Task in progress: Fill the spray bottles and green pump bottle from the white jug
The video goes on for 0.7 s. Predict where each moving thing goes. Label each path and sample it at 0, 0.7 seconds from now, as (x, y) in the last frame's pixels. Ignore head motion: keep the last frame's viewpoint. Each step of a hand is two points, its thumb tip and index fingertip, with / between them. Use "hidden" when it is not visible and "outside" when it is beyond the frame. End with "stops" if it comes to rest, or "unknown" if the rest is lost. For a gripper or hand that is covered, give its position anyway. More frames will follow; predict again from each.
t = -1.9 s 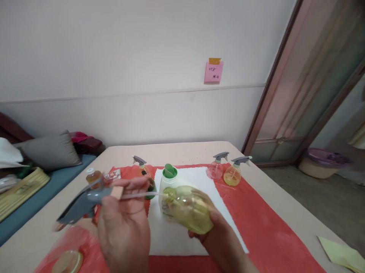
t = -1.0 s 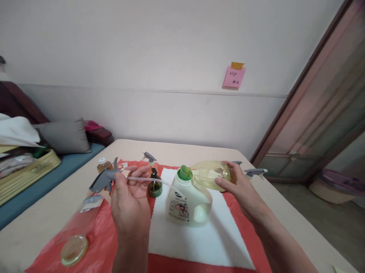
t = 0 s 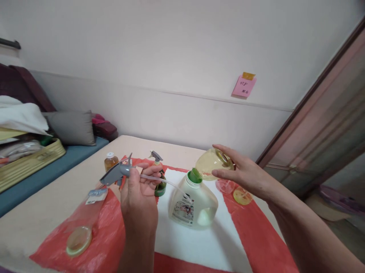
smooth yellow spray bottle: (213, 164) (224, 184)
gray spray head with pink collar: (117, 173) (128, 173)
left hand: (132, 166)/(145, 165) (143, 166)/(153, 166)
right hand: (212, 169)/(212, 146) (231, 189)/(236, 174)

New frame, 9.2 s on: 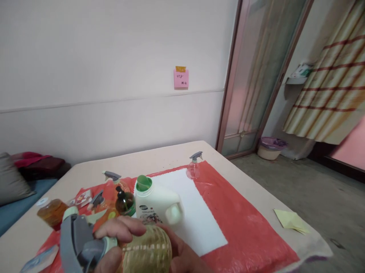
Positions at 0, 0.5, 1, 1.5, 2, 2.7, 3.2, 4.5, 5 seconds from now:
ribbed yellow spray bottle: (145, 250) (146, 249) (180, 206) (177, 182) (169, 172) (152, 165) (148, 167) (161, 219) (161, 224)
gray spray head with green collar: hidden hidden outside (57, 230) (45, 234) (30, 240) (27, 243) (107, 215) (108, 214)
right hand: (171, 267)/(148, 227) (174, 259)/(157, 224) (194, 204)/(184, 194) (184, 179)/(185, 171) (172, 169)/(176, 157) (153, 165)/(156, 147) (153, 174)/(146, 150) (180, 220)/(181, 196) (174, 240)/(182, 205)

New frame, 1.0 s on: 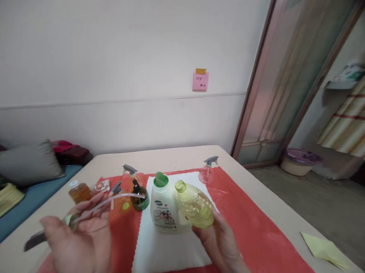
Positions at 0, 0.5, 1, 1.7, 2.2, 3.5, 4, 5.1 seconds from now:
ribbed yellow spray bottle: (196, 206) (194, 182) (187, 172) (171, 162) (168, 163) (178, 215) (179, 220) (147, 246)
gray spray head with green collar: (46, 235) (81, 208) (69, 210) (52, 215) (50, 217) (128, 201) (131, 201) (96, 209)
left hand: (49, 207)/(89, 207) (97, 191)/(115, 194) (95, 191)/(112, 195) (84, 193)/(103, 197) (84, 194)/(103, 197) (139, 192)/(155, 192) (146, 192)/(160, 193) (118, 207)/(128, 214)
right hand: (210, 207)/(199, 196) (202, 180)/(202, 173) (191, 168)/(194, 158) (174, 162)/(176, 145) (174, 171)/(168, 147) (196, 219)/(197, 197) (192, 237)/(199, 205) outside/(165, 224)

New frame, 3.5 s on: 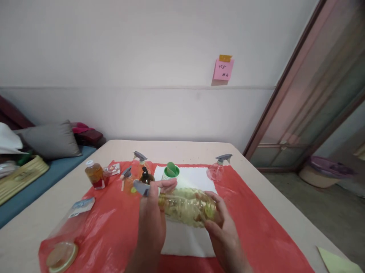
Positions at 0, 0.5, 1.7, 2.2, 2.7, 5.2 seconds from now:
ribbed yellow spray bottle: (188, 208) (188, 213) (156, 233) (133, 243) (128, 203) hidden
gray spray head with green collar: (141, 187) (143, 187) (109, 192) (86, 198) (101, 185) (126, 185)
left hand: (151, 179)/(165, 182) (158, 181)/(171, 184) (131, 191)/(140, 199) (111, 199)/(120, 206) (120, 179)/(121, 182) (151, 180)/(150, 190)
right hand: (208, 215)/(207, 193) (202, 232)/(210, 202) outside/(173, 214) (159, 243)/(141, 230) (165, 218)/(166, 212) (216, 170)/(226, 168)

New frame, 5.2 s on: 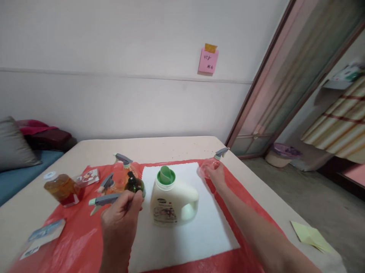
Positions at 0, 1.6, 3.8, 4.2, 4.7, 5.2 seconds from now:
pink spray bottle: (208, 169) (158, 264) (201, 201) (205, 182) (201, 175) (197, 167)
gray spray head with green collar: (221, 152) hidden hidden outside (79, 215) (80, 211)
right hand: (208, 165)/(216, 162) (170, 259)/(147, 248) (221, 208)/(201, 180) (217, 185)/(215, 167) (213, 176)/(212, 156) (207, 165)/(207, 147)

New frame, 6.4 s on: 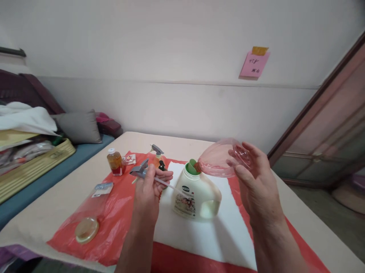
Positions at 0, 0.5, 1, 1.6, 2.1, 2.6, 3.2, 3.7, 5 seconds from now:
pink spray bottle: (222, 159) (226, 167) (231, 181) (225, 199) (220, 200) (204, 205) (198, 223) (148, 204) hidden
gray spray head with green collar: (140, 173) (135, 174) (128, 174) (126, 177) (129, 176) (159, 177) (156, 176) (110, 169) hidden
white jug with green spout: (196, 193) (196, 193) (196, 193) (196, 193) (196, 193) (196, 193) (196, 193) (195, 194) (196, 184)
left hand: (153, 163)/(161, 172) (148, 164)/(158, 174) (139, 163)/(153, 172) (134, 165)/(151, 173) (139, 165)/(155, 172) (175, 172)/(183, 175) (180, 186)/(187, 185) (125, 169)/(136, 174) unknown
right hand: (234, 162)/(243, 143) (235, 177)/(251, 155) (235, 189)/(243, 169) (242, 216)/(234, 180) (233, 216)/(228, 181) (209, 229)/(217, 188) (213, 202)/(183, 212) (215, 200)/(213, 191) unknown

